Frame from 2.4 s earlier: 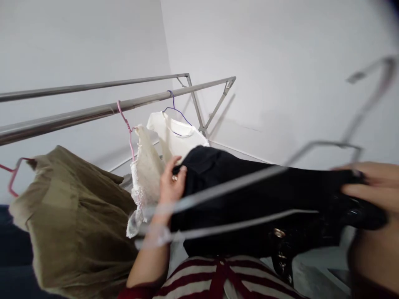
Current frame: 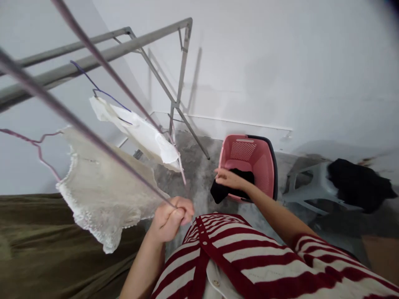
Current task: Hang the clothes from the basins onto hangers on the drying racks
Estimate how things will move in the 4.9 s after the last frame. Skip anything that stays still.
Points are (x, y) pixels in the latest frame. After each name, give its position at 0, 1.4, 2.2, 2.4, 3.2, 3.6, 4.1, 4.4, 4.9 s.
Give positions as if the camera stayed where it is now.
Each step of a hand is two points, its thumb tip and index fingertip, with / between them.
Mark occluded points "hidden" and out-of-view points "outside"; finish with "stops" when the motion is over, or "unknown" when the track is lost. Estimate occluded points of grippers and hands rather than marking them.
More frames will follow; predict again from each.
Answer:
white wire hanger: (106, 108) (145, 96) (137, 91) stops
white top: (137, 133) (137, 133) (153, 143) (157, 146) (203, 190) (208, 194) (192, 185) (223, 140) (242, 171)
purple wire hanger: (106, 96) (106, 96) (117, 103) (120, 105) (183, 169) (198, 176) (275, 113) (337, 120) (318, 143)
left hand: (179, 210)/(189, 219) (182, 229)/(188, 227) (173, 239)/(180, 234) (170, 232)/(175, 228) (144, 165)/(133, 152) (156, 184)/(161, 181) (181, 164)/(185, 155) (205, 114)/(211, 109) (236, 159)/(234, 147)
right hand: (217, 181)/(216, 173) (169, 98)/(172, 98) unknown

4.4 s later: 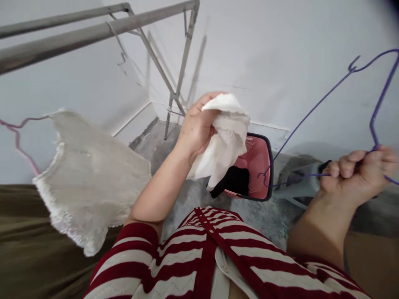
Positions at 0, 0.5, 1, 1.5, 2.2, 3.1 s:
white top: (223, 137) (240, 169) (224, 191) stops
purple wire hanger: (343, 125) (323, 146) (197, 181) (154, 142) (123, 98) (120, 91)
cream lace top: (90, 183) (90, 183) (90, 183) (90, 183) (90, 183) (104, 173)
light pink wire hanger: (22, 137) (22, 137) (22, 137) (22, 137) (22, 137) (31, 112)
left hand: (208, 108)/(214, 103) (235, 157)/(234, 145) (183, 173)/(186, 169) (165, 197)/(162, 182) (118, 240)/(128, 234) (96, 242)/(102, 229)
right hand: (373, 154)/(383, 152) (331, 161)/(350, 144) (205, 190)/(199, 182) (159, 150)/(163, 155) (130, 97)/(132, 95) (26, 124)/(30, 111)

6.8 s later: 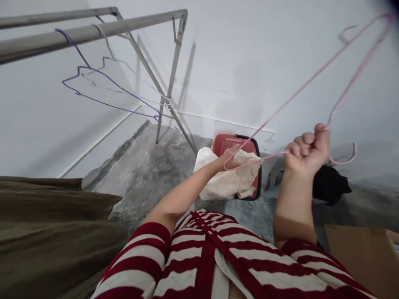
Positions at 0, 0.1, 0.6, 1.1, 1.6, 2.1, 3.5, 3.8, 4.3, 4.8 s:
cream lace top: (228, 174) (223, 178) (207, 182) stops
light pink wire hanger: (315, 112) (291, 118) (157, 175) (114, 150) (89, 106) (103, 110) stops
khaki shirt: (53, 237) (53, 237) (53, 237) (53, 237) (53, 237) (54, 238) (152, 193) (163, 197) (154, 210) (164, 195)
dark pink wire hanger: hidden hidden hidden hidden hidden hidden (64, 209) (95, 215) (117, 194) (124, 214)
left hand: (244, 163)/(245, 150) (228, 159)/(227, 154) (157, 180)/(170, 183) (122, 185)/(134, 184) (125, 250)/(131, 246) outside (17, 248)/outside (68, 232)/(74, 230) (92, 219)/(93, 224) (122, 225)/(128, 219)
right hand: (326, 131)/(322, 127) (306, 128)/(299, 127) (175, 182)/(173, 180) (138, 162)/(145, 168) (114, 124)/(119, 127) outside (126, 195)/(127, 194) (145, 189)/(146, 188) (148, 177)/(141, 172) (162, 162)/(155, 158)

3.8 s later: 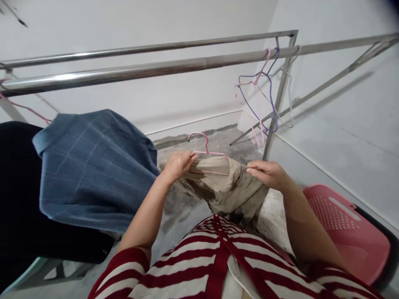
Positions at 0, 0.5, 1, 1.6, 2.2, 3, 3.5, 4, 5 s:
khaki shirt: (221, 184) (214, 186) (227, 183) (229, 186) (219, 189) (220, 207) (273, 219) (361, 239) (256, 213)
dark pink wire hanger: (211, 159) (225, 158) (223, 173) (224, 174) (219, 173) (253, 117) (264, 151) (229, 178) (219, 95)
left hand: (196, 156)/(193, 158) (211, 160)/(203, 163) (218, 178)/(218, 178) (211, 178)/(212, 179) (211, 177)/(210, 178) (236, 147)/(237, 148) (256, 157)/(255, 154) (219, 181)/(220, 178) (143, 185)/(143, 179)
right hand: (247, 170)/(244, 170) (246, 164)/(243, 156) (259, 162)/(254, 154) (264, 162)/(258, 157) (251, 167)/(247, 160) (221, 214)/(219, 215) unknown

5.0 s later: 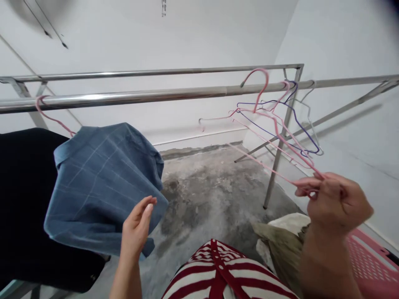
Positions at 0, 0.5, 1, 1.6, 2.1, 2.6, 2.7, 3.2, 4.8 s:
dark pink wire hanger: (259, 133) (255, 128) (251, 124) stops
blue checked shirt: (105, 187) (105, 187) (112, 187) (118, 191) (128, 196) (129, 172) (129, 169) (183, 202) hidden
pink wire hanger: (59, 123) (59, 123) (59, 123) (59, 123) (96, 151) (90, 132) (83, 133) (162, 173) (139, 176)
right hand: (324, 178)/(316, 176) (282, 154)/(279, 149) unknown

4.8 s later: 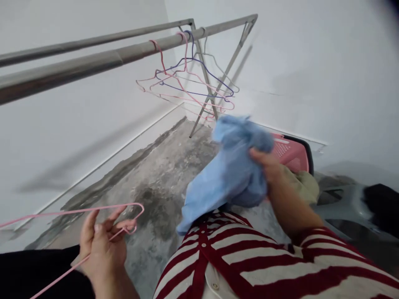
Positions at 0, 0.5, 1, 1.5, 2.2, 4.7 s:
pink wire hanger: (56, 237) (114, 212) (159, 205) (172, 179) (149, 120) (96, 178)
dark navy jacket: (37, 272) (37, 272) (37, 272) (37, 272) (37, 272) outside
left hand: (107, 222)/(97, 209) (164, 209)/(158, 195) (204, 202)/(200, 189) (200, 200)/(199, 185) (162, 258)/(168, 248) outside

